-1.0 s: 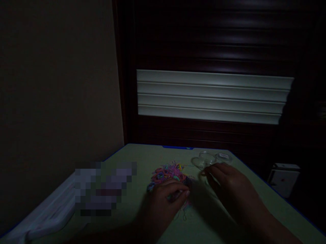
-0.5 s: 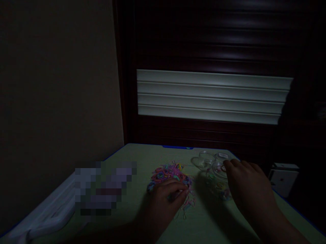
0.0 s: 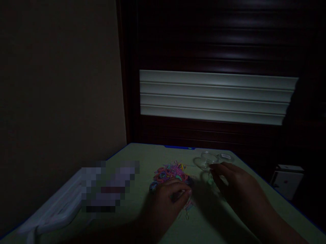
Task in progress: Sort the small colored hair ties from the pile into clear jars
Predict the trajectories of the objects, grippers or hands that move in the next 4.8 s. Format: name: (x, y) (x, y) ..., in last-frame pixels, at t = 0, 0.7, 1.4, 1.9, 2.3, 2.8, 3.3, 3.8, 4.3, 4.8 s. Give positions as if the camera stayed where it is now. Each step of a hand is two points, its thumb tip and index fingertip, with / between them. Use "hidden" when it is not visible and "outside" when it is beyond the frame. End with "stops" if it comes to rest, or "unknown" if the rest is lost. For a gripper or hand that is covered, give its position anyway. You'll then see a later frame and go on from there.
yellow hair tie: hidden (155, 204) (155, 204) (157, 203) (174, 205) (186, 193) (187, 200) (190, 200) hidden hidden
left hand: (188, 192)/(193, 194) (164, 187)/(170, 189) (152, 209)/(153, 205) (150, 200)/(154, 208) (169, 204)/(170, 211) (183, 192)/(185, 199) (185, 198)/(187, 204) stops
right hand: (219, 175)/(210, 172) (204, 191)/(203, 199) (200, 190)/(203, 203) (200, 190)/(204, 203) (201, 190)/(202, 200) (200, 190)/(194, 193) (196, 201)/(186, 199) (197, 202)/(186, 204) (205, 189)/(196, 191) (236, 174)/(225, 173)

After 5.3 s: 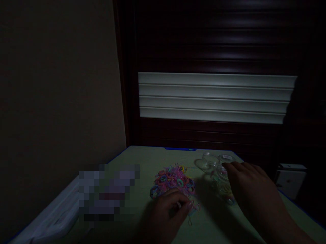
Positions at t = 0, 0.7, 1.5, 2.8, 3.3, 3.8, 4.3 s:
blue hair tie: hidden hidden (162, 201) (194, 199) (193, 202) (193, 203) hidden
left hand: (189, 204)/(191, 212) (179, 209)/(183, 213) (159, 206)/(163, 205) (189, 204)/(193, 208) stops
right hand: (234, 178)/(221, 172) (204, 205)/(202, 212) (201, 208)/(199, 216) (204, 197)/(197, 197) (203, 207)/(189, 205) (202, 204)/(192, 206) (229, 177)/(219, 172)

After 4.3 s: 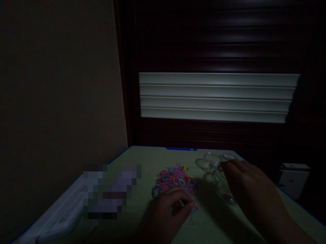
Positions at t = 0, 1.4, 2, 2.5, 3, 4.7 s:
gray-blue hair tie: (155, 192) (155, 192) (155, 192) (156, 194) (158, 195) (183, 217)
left hand: (190, 204)/(193, 208) (159, 186)/(160, 191) (156, 190)/(159, 192) (154, 191)/(156, 194) (158, 192)/(161, 196) (178, 219)/(181, 222)
right hand: (231, 177)/(220, 171) (201, 198)/(207, 209) (199, 197)/(208, 211) (196, 199)/(208, 210) (201, 197)/(208, 211) (194, 224)/(184, 223)

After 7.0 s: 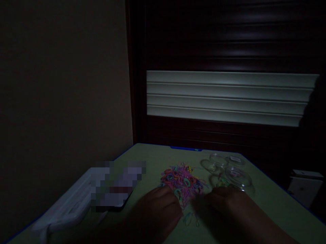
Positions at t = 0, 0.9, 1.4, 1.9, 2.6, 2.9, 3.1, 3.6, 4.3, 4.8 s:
mint green hair tie: (178, 195) (178, 195) (178, 196) (176, 194) (173, 192) (173, 193) (183, 196) (200, 195) (205, 196) hidden
left hand: (180, 212)/(177, 221) (175, 200)/(180, 197) (174, 200)/(177, 199) (172, 199)/(174, 197) (171, 189)/(174, 194) (171, 189)/(176, 193) (180, 197)/(184, 198) (196, 194)/(196, 195) (200, 199)/(202, 199) (200, 196)/(201, 199)

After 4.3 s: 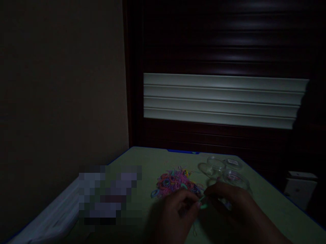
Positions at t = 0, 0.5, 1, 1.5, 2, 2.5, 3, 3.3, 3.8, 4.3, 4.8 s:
mint green hair tie: (183, 186) (183, 186) (183, 186) (183, 186) hidden hidden hidden (195, 199) (198, 201) (200, 207) hidden
left hand: (197, 205)/(200, 206) (197, 203)/(198, 206) (198, 204)/(200, 208) (195, 204)/(197, 208) (180, 188)/(184, 191) (182, 193)/(187, 193) (182, 189)/(187, 191) (192, 198)/(196, 199) (195, 203)/(199, 204) (196, 208)/(200, 209) (196, 207)/(201, 209)
right hand: (213, 200)/(204, 201) (244, 186)/(229, 180) (245, 183)/(230, 172) (212, 206)/(211, 212) (208, 206)/(211, 217) (209, 206)/(211, 216) (207, 205)/(212, 218) (212, 199)/(216, 214) (207, 201)/(198, 197) (207, 208)/(199, 211) (213, 201)/(211, 205)

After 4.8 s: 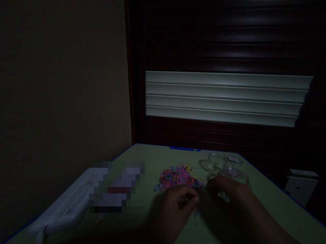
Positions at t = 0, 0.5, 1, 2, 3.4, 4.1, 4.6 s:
left hand: (197, 199)/(202, 202) (198, 199)/(201, 202) (197, 199)/(201, 202) (193, 183)/(195, 186) (194, 189)/(199, 192) (200, 196)/(204, 200) (200, 197)/(204, 200)
right hand: (213, 194)/(211, 198) (245, 179)/(235, 177) (237, 181)/(224, 175) (208, 195)/(209, 203) (210, 194)/(212, 205) (206, 199)/(203, 207) (209, 197)/(206, 201)

